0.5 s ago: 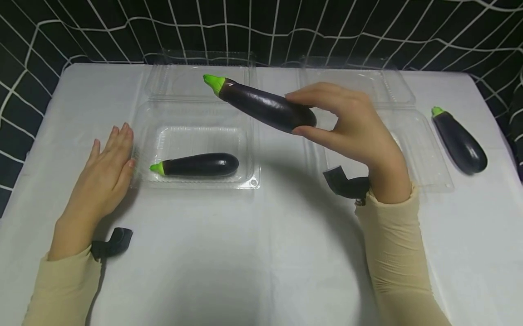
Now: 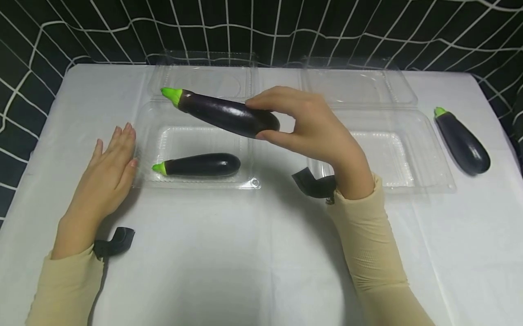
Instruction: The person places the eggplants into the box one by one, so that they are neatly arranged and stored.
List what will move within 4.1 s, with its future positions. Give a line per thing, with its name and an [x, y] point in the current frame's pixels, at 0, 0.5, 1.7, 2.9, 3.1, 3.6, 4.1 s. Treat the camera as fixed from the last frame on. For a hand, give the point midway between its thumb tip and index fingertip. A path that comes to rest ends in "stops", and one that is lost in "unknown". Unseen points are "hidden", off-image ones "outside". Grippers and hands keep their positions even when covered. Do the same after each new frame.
purple eggplant with green stem: [223, 114] [193, 119] [206, 132] [201, 143] stops
right hand: [266, 125] [237, 126] [240, 135] [237, 144] [235, 143] stops

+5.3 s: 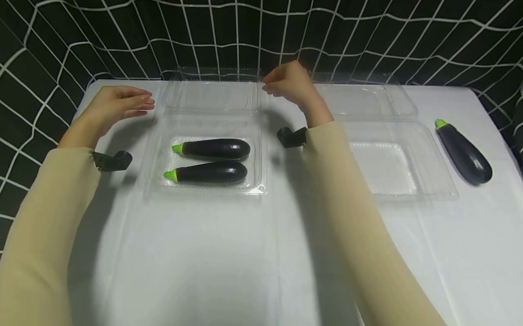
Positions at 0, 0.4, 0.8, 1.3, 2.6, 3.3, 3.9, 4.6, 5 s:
clear plastic clamshell box: [208, 150] [208, 150] [209, 150] [209, 152] [212, 145] [214, 142] [214, 143] [218, 136] [219, 135]
left hand: [172, 103] [181, 106] [186, 110] [185, 107] [181, 100] [177, 79] [172, 78] [175, 79] [174, 88]
right hand: [275, 93] [278, 102] [276, 108] [278, 104] [282, 74] [284, 70] [285, 75] [290, 74] [290, 83]

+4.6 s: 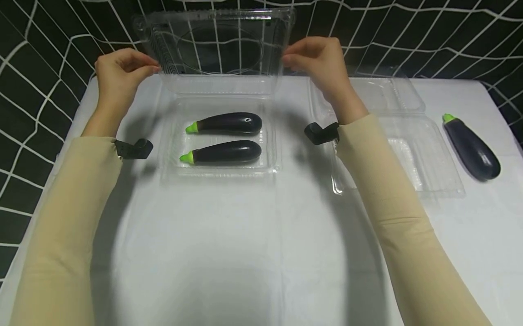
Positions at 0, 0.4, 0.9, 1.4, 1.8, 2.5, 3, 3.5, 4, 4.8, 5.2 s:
left hand: [177, 73] [176, 82] [176, 92] [178, 98] [178, 99] [162, 112] [166, 133] [171, 144] [174, 154] [178, 156] [181, 162]
right hand: [294, 68] [294, 77] [294, 90] [301, 96] [310, 101] [307, 117] [304, 137] [298, 150] [295, 157] stops

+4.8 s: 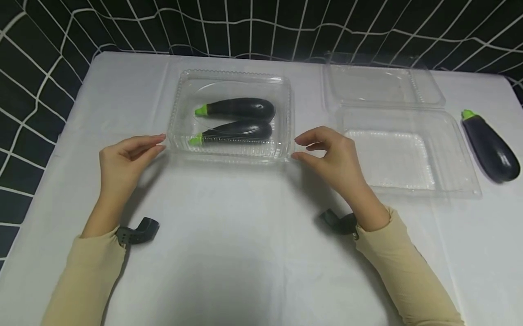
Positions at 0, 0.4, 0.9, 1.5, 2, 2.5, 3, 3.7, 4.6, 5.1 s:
clear plastic clamshell box: [231, 116] [232, 116] [228, 117] [225, 118] [222, 117] [222, 117] [217, 111] [212, 108] stops
left hand: [183, 145] [186, 151] [186, 153] [184, 156] [183, 157] [182, 156] [175, 145] [170, 142] [166, 141] [183, 166]
right hand: [305, 151] [305, 154] [300, 158] [293, 162] [292, 163] [290, 162] [285, 153] [281, 146] [282, 145] [307, 153]

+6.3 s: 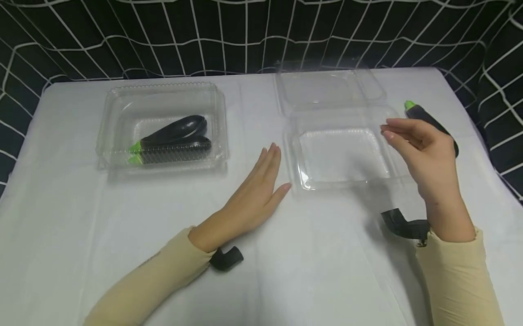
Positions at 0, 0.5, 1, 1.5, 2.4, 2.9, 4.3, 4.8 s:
purple eggplant with green stem: [430, 125] [430, 125] [430, 125] [437, 130] [433, 129] [434, 121] [429, 110] [422, 109]
left hand: [293, 165] [309, 145] [308, 146] unknown
right hand: [384, 131] [444, 126] [454, 134] [446, 138] [442, 141] [442, 137] [442, 125] [437, 124]

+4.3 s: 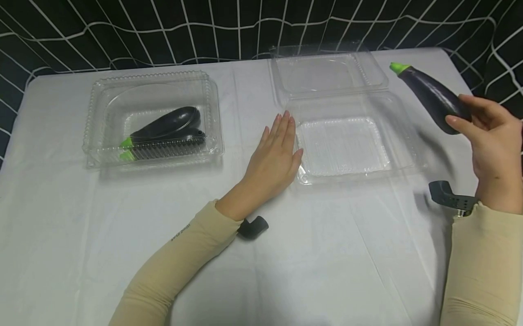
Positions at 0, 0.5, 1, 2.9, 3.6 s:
purple eggplant with green stem: [433, 97] [426, 96] [413, 100] [358, 128] [344, 139]
right hand: [446, 112] [442, 112] [431, 114] [381, 135] [365, 144]

